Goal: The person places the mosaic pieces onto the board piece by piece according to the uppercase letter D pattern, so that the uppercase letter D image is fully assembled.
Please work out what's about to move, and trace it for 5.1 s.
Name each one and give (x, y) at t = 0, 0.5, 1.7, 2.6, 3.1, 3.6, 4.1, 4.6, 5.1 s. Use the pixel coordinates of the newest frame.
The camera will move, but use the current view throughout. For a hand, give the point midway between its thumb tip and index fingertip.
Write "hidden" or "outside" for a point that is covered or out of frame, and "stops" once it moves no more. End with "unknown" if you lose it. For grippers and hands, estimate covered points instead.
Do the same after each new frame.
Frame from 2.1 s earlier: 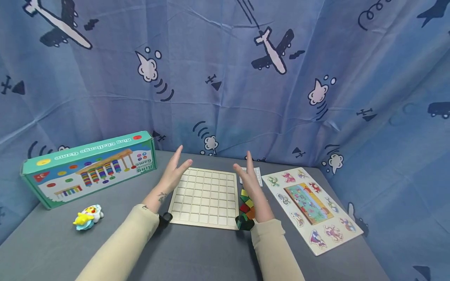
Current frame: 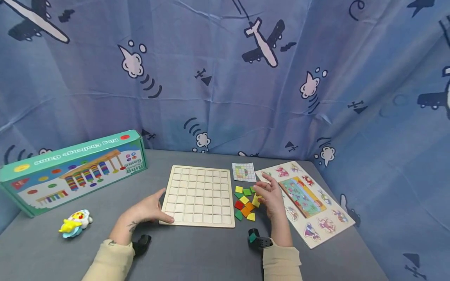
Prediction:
light green square tile: (252, 190) (252, 190) (252, 189) (226, 166) (193, 164) (189, 170) (185, 175) stops
right hand: (265, 178) (264, 183) (261, 189) (234, 167) (201, 165) (198, 169) (194, 174) (193, 176) (206, 167)

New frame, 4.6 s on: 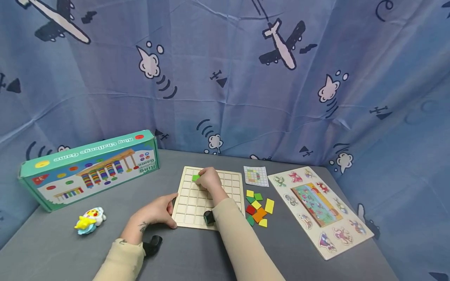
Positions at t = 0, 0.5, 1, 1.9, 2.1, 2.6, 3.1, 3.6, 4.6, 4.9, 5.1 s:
light green square tile: (258, 197) (258, 197) (258, 197) (258, 197) (258, 197) (259, 197) (256, 186) (219, 170) (205, 178) stops
right hand: (205, 178) (218, 169) (259, 174) (269, 193) (268, 196) (267, 198) (263, 187) (227, 172) (214, 178) stops

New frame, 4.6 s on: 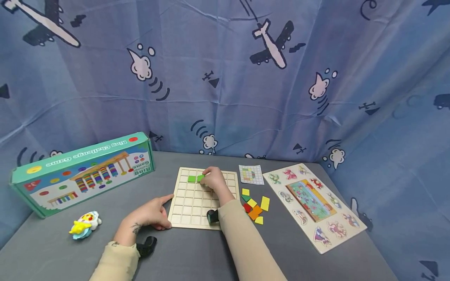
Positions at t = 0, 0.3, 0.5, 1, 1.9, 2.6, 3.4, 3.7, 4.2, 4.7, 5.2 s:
yellow square tile: (264, 207) (264, 207) (264, 207) (264, 207) (264, 207) (264, 206) (266, 203) (260, 196) (234, 186) (214, 173) (208, 178)
right hand: (210, 178) (209, 179) (209, 178) (233, 168) (272, 187) (273, 202) (273, 203) (268, 196) (243, 186) (223, 173) (217, 178)

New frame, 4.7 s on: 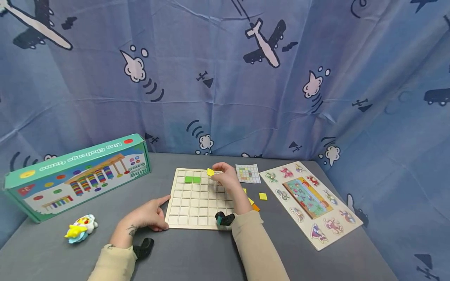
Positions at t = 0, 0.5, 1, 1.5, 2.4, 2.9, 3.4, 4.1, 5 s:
yellow square tile: (210, 173) (204, 178) stops
right hand: (219, 173) (214, 178) (215, 179) (213, 180) (232, 175) (249, 186) (253, 208) (251, 218) (252, 217)

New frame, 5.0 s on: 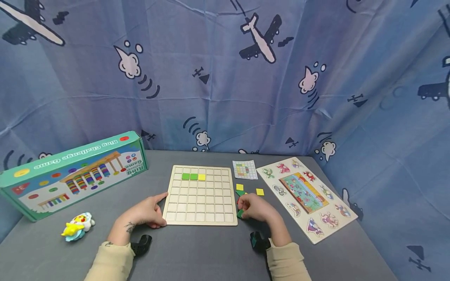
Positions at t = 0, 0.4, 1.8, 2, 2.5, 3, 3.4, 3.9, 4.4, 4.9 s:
dark green quarter-circle tile: (240, 212) (238, 193) (209, 183) stops
right hand: (249, 212) (245, 192) (217, 182) (218, 182) (217, 183) (217, 183) (229, 175) (248, 184) (254, 187) (249, 195)

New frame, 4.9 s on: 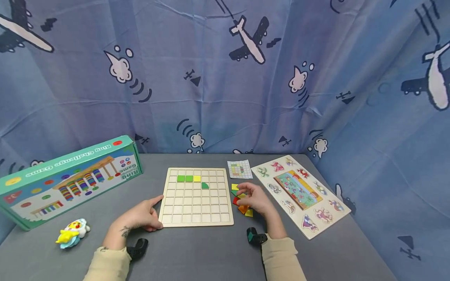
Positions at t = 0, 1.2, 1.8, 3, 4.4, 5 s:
red square tile: (236, 201) (236, 203) (238, 194) (205, 188) (205, 192) (205, 193)
right hand: (244, 194) (243, 204) (243, 195) (213, 187) (215, 193) (227, 176)

